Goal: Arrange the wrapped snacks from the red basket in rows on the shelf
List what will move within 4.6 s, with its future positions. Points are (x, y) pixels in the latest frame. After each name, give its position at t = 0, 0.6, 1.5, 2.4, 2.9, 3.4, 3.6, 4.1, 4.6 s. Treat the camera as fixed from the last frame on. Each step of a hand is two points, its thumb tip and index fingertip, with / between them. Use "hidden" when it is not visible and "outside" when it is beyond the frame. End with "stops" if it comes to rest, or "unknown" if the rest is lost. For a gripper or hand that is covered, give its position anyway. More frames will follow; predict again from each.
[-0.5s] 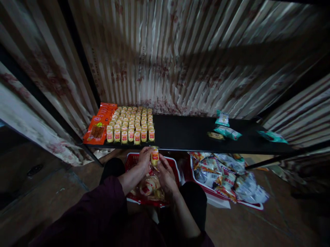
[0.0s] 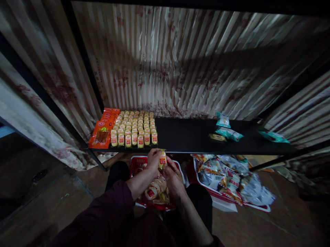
yellow wrapped snack cake with red label: (162, 159) (161, 160) (164, 157) (163, 158) (161, 159) (162, 155) (163, 154) (166, 152) (169, 146)
left hand: (161, 150)/(159, 151) (161, 149)/(159, 153) (163, 163)/(163, 157) (164, 161)/(163, 160) (161, 162)/(161, 160) (163, 159)/(162, 157) (164, 160)/(162, 155) (164, 159)/(165, 152) (165, 152)/(168, 147)
right hand: (164, 164)/(165, 155) (163, 163)/(164, 155) (168, 162)/(166, 156) (166, 165)/(167, 158) (167, 165)/(165, 160) (166, 163)/(165, 157) (166, 161)/(166, 156) (167, 158)/(167, 155) (171, 151)/(171, 149)

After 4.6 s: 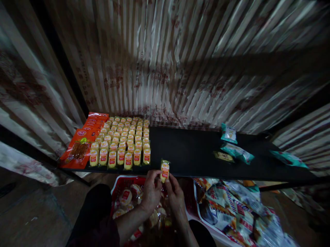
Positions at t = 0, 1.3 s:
yellow wrapped snack cake with red label: (164, 172) (164, 137)
left hand: (159, 182)/(164, 175) (167, 144)/(166, 139)
right hand: (167, 180)/(166, 174) (165, 142)/(166, 138)

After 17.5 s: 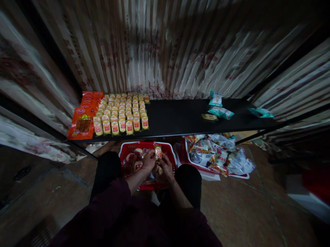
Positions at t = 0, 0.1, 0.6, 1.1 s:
yellow wrapped snack cake with red label: (158, 153) (159, 151) (161, 147) (162, 134)
left hand: (156, 158)/(157, 151) (156, 157)/(158, 151) (157, 153)/(159, 148) (157, 142)/(160, 137)
right hand: (159, 158)/(160, 152) (159, 157)/(160, 151) (161, 152)/(162, 147) (163, 139)/(164, 134)

